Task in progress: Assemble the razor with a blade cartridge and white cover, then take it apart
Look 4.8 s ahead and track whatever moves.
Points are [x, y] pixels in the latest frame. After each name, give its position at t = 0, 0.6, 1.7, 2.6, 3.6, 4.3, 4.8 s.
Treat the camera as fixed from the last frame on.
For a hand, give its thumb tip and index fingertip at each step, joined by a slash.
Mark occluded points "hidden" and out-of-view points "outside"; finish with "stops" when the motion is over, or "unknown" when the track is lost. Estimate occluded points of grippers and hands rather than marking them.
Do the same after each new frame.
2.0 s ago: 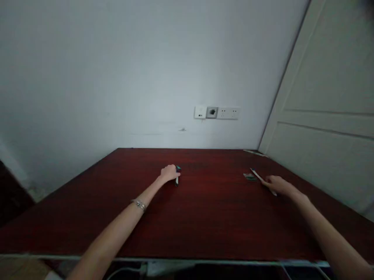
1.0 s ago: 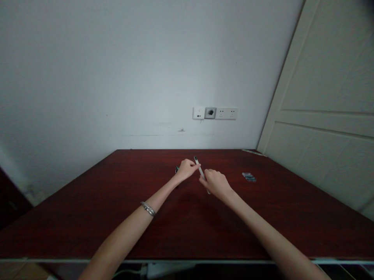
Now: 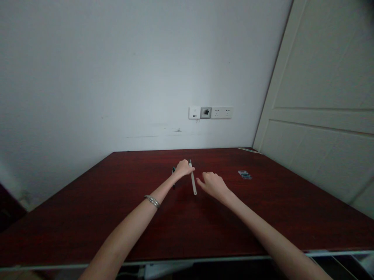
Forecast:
grey and black razor handle: [174, 173] [174, 173] [174, 173] [174, 173] [174, 173] [167, 181] [170, 168]
white toothbrush: [193, 178] [187, 183] [182, 182] stops
clear blade cartridge case: [245, 174] [245, 174] [244, 174] [201, 169] [194, 175] stops
dark razor blade cartridge: [174, 168] [174, 168] [174, 168] [174, 168] [174, 168] [173, 169] [178, 155]
left hand: [193, 169]/[191, 172] [186, 176]/[185, 176] [173, 160]/[173, 167] [172, 171]/[169, 175] [175, 175]/[169, 180] [174, 179]/[171, 177] [179, 166]/[176, 171]
right hand: [199, 178]/[204, 181] [218, 174]/[224, 179] [249, 179]/[240, 171] [203, 174]/[200, 166] [195, 179]/[193, 169] [197, 169]/[193, 166] [190, 164]/[189, 162]

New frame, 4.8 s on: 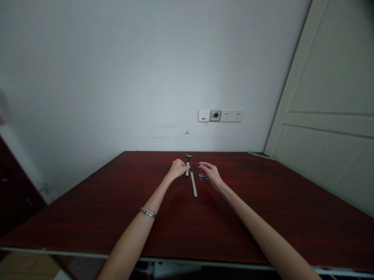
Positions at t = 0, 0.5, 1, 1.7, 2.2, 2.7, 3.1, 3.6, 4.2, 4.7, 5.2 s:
grey and black razor handle: [188, 166] [196, 170] [198, 172] [196, 178] [196, 177] [197, 178] [199, 174] [198, 174] [199, 174] [202, 172] [202, 172]
dark razor blade cartridge: [189, 156] [196, 157] [196, 158] [192, 166] [193, 165] [193, 166] [194, 161] [192, 160] [194, 162] [178, 169] [179, 173]
left hand: [189, 167]/[186, 172] [199, 170]/[195, 178] [185, 156]/[190, 164] [191, 159]/[201, 162] [189, 159]/[200, 162] [191, 161]/[200, 163] [188, 159]/[195, 157] [191, 164]/[196, 156] [191, 165]/[194, 161] [178, 171]/[182, 168] [179, 175]/[184, 173]
right hand: [200, 166]/[199, 163] [197, 167]/[194, 166] [195, 167]/[197, 169] [194, 167]/[192, 175] [194, 167]/[194, 175] [194, 166]/[195, 175] [199, 163]/[195, 172] [197, 164]/[195, 172] [198, 162]/[196, 171] stops

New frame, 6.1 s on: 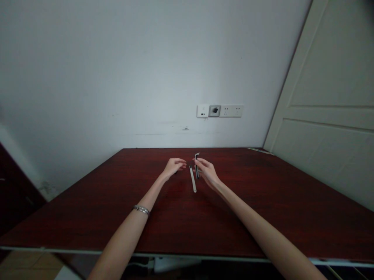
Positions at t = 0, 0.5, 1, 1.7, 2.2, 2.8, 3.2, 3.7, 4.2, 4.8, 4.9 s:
grey and black razor handle: [197, 166] [197, 165] [189, 160] [190, 160] [189, 160] [189, 164] stops
white toothbrush: [193, 179] [193, 179] [193, 179] [193, 180] [194, 179] [201, 158] [206, 151] [208, 152] [206, 153] [205, 153] [211, 153]
left hand: [184, 164]/[186, 163] [199, 175]/[201, 169] [193, 163]/[193, 162] [194, 163]/[194, 162] [193, 163]/[193, 162] [193, 167]/[193, 165] [193, 168]/[193, 166] [190, 167]/[190, 165] [191, 168]/[191, 166] stops
right hand: [196, 161]/[194, 160] [195, 163]/[195, 162] [199, 160]/[198, 161] [191, 179]/[192, 175] [194, 178]/[194, 177] [204, 161]/[201, 155] [215, 156]/[206, 150] [216, 157]/[208, 151] [216, 157]/[207, 152] [214, 156]/[207, 153] [219, 155]/[212, 152]

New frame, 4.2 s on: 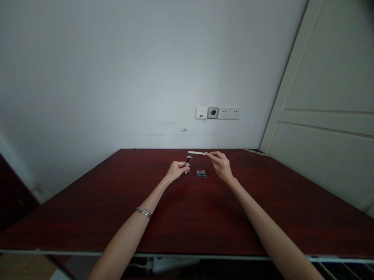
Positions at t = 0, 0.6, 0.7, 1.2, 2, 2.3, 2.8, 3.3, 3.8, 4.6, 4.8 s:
white toothbrush: [205, 154] [204, 154] [210, 153] [209, 156] [207, 155] [204, 156] [204, 157] [204, 158] [207, 157] [205, 158] [213, 154]

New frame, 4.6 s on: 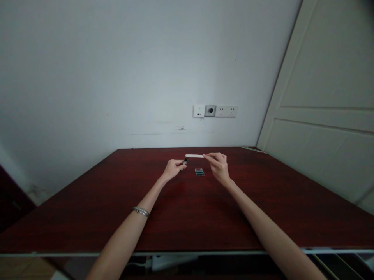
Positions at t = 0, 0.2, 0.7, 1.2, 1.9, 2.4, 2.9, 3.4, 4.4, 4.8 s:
grey and black razor handle: [185, 163] [181, 159] [184, 161] [185, 162] [183, 160] [184, 162] [184, 163] [184, 161] [186, 171] [187, 172]
white toothbrush: [203, 156] [210, 152] [207, 154] [204, 154] [207, 155] [206, 155] [203, 155] [211, 151] [199, 158] [200, 160]
left hand: [185, 166]/[187, 165] [183, 163]/[184, 161] [185, 165]/[186, 163] [186, 165]/[187, 163] [185, 164]/[186, 162] [185, 165]/[186, 163] [186, 165]/[187, 164] [188, 162]/[187, 164] [191, 171]/[189, 175] [192, 173]/[190, 176]
right hand: [212, 159]/[204, 155] [217, 157]/[210, 153] [215, 158]/[207, 154] [213, 159]/[205, 154] [215, 160]/[206, 155] [214, 160]/[206, 155] [213, 160]/[204, 155] [216, 158]/[211, 150] [203, 162]/[199, 157] [204, 163]/[200, 158]

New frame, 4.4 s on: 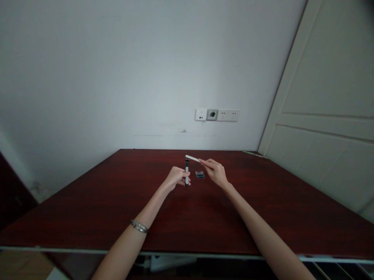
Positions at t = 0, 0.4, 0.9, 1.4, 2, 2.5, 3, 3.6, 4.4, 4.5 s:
white toothbrush: [200, 161] [201, 163] [202, 163] [203, 161] [202, 162] [200, 161] [199, 174] [195, 182] [198, 179] [200, 172]
right hand: [204, 165]/[200, 160] [205, 166]/[201, 161] [206, 166]/[201, 161] [206, 165]/[202, 160] [205, 166]/[201, 161] [201, 162]/[198, 167] [198, 172]/[196, 177] [195, 176]/[193, 183] [198, 173]/[197, 180] [198, 173]/[197, 179]

